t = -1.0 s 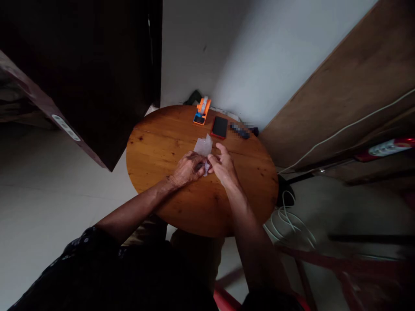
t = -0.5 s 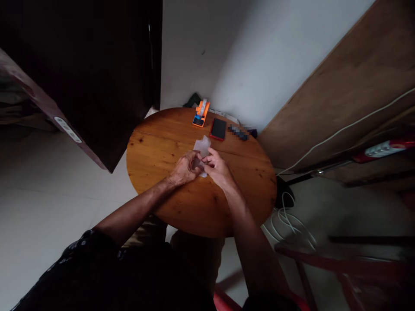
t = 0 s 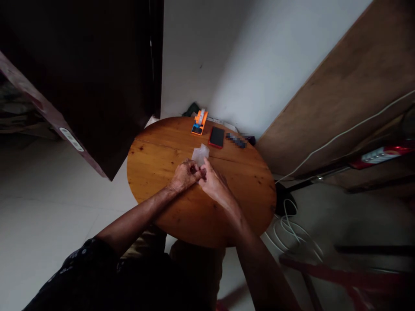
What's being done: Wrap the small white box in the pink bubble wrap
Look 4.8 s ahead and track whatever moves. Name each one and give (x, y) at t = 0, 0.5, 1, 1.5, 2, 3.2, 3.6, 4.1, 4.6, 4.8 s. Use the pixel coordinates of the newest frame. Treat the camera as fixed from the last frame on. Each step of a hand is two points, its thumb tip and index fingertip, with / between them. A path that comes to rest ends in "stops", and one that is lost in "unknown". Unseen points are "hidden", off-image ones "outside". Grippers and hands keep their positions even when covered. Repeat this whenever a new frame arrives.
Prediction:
pink bubble wrap sheet: (200, 161) (202, 162) (202, 163) (204, 162) (203, 164) (203, 162) (201, 168) (197, 174) (196, 179) (197, 179)
left hand: (201, 171)/(198, 173) (200, 173)/(202, 171) (200, 175)/(203, 172) (200, 175)/(204, 174) (200, 175)/(204, 173) (200, 174)/(205, 170) (198, 173)/(194, 170) (191, 177)/(191, 171) (190, 184)/(201, 164) (191, 182)/(203, 170)
right hand: (200, 178)/(200, 156) (209, 174)/(206, 157) (212, 152)/(209, 141) (214, 151)/(210, 144) (207, 151)/(204, 151) (204, 154)/(206, 155) (205, 166)/(204, 166) (202, 181)/(197, 178) stops

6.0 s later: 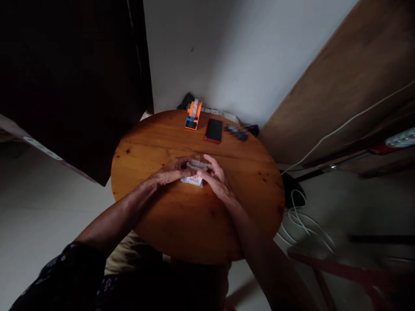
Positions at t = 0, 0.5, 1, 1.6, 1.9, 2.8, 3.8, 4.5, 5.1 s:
left hand: (196, 173)/(199, 165) (194, 175)/(197, 156) (196, 177)/(199, 154) (195, 175)/(197, 153) (195, 172)/(196, 152) (196, 166)/(196, 155) stops
right hand: (197, 171)/(201, 153) (204, 164)/(205, 154) (198, 156)/(200, 152) (202, 159)/(204, 150) (199, 161)/(200, 150) (201, 162)/(196, 157) (204, 165)/(195, 164) (222, 158)/(211, 158) (207, 161)/(202, 156)

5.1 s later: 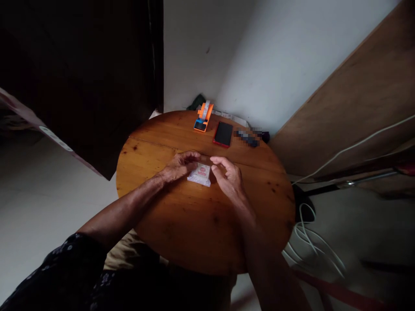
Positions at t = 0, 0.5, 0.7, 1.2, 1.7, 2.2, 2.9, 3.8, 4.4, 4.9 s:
left hand: (201, 166)/(200, 159) (201, 167)/(199, 162) (201, 167)/(199, 164) (202, 166)/(199, 166) (202, 165)/(198, 166) (200, 165)/(198, 165) (202, 165)/(197, 166) (189, 158)/(190, 154) (189, 159)/(191, 154) (202, 164)/(199, 161)
right hand: (214, 165)/(208, 160) (212, 159)/(211, 159) (205, 155)/(205, 155) (206, 155)/(205, 151) (204, 161)/(197, 158) (207, 169)/(197, 167) (215, 172)/(203, 165) (224, 168)/(216, 164) (222, 167)/(217, 164) (203, 166)/(203, 160)

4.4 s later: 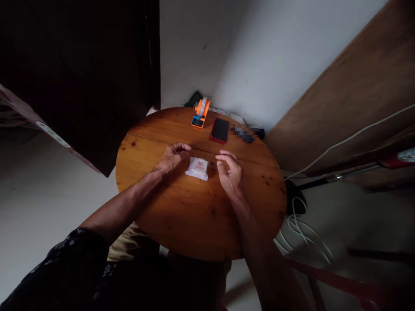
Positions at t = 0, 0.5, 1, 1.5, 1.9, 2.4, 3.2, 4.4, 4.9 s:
pink bubble wrap sheet: (197, 168) (197, 169) (198, 170) (196, 170) (197, 171) (197, 171) (196, 169) (203, 170) (208, 170)
left hand: (187, 154)/(189, 150) (200, 159)/(197, 156) (200, 160)/(196, 161) (197, 161)/(197, 158) (196, 160)/(200, 161) (196, 159)/(200, 161) (187, 150)/(190, 148) (203, 171)/(203, 156) (206, 184)/(211, 157)
right hand: (219, 161)/(215, 159) (201, 161)/(201, 155) (202, 155)/(202, 157) (204, 164)/(198, 164) (206, 164)/(200, 164) (209, 162)/(205, 156) (217, 153)/(217, 150) (215, 152)/(214, 155) (228, 147)/(225, 149)

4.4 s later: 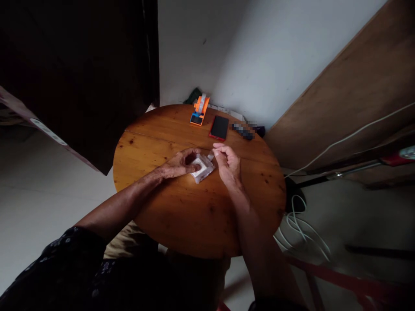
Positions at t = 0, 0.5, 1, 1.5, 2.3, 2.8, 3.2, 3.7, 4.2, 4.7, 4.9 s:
pink bubble wrap sheet: (202, 168) (207, 167) (203, 174) (197, 172) (199, 167) (203, 161) (200, 161) (199, 160) (201, 162) (196, 177) (197, 174)
small white box with red logo: (201, 169) (203, 170) (195, 182) (192, 180) (199, 171) stops
left hand: (202, 168)/(202, 154) (204, 182)/(210, 155) (205, 167)/(207, 164) (197, 164)/(199, 161) (195, 161)/(200, 154) (201, 161)/(194, 151) (183, 151)/(185, 147) (180, 148)/(183, 141) (196, 156)/(191, 160) (190, 227)/(195, 227) (197, 184)/(202, 177)
right hand: (214, 150)/(213, 152) (227, 145)/(225, 146) (230, 144)/(228, 147) (212, 161)/(216, 150) (205, 158)/(206, 156) (215, 153)/(214, 154) (218, 156)/(217, 152) (221, 161)/(224, 151) stops

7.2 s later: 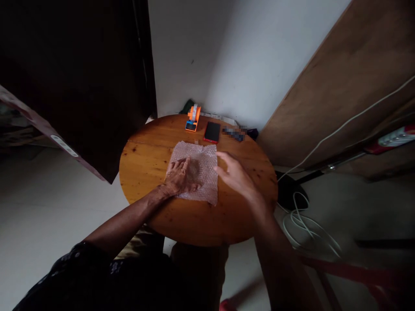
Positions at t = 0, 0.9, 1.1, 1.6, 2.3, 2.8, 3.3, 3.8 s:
small white box with red logo: hidden (238, 171) (238, 171) (238, 171) (235, 170) (203, 168) (198, 167) (197, 166)
left hand: (197, 186)/(189, 157) (192, 174)/(191, 157) (191, 174)/(187, 155) (191, 176)/(190, 156) (195, 182)/(198, 162) (184, 168)/(186, 149) (187, 168)/(189, 152) (185, 165)/(189, 154)
right hand: (216, 165)/(212, 153) (201, 165)/(200, 157) (204, 163)/(205, 156) (211, 164)/(206, 155) (230, 170)/(232, 157) (203, 173)/(203, 152) (199, 174)/(196, 160) (207, 173)/(205, 164)

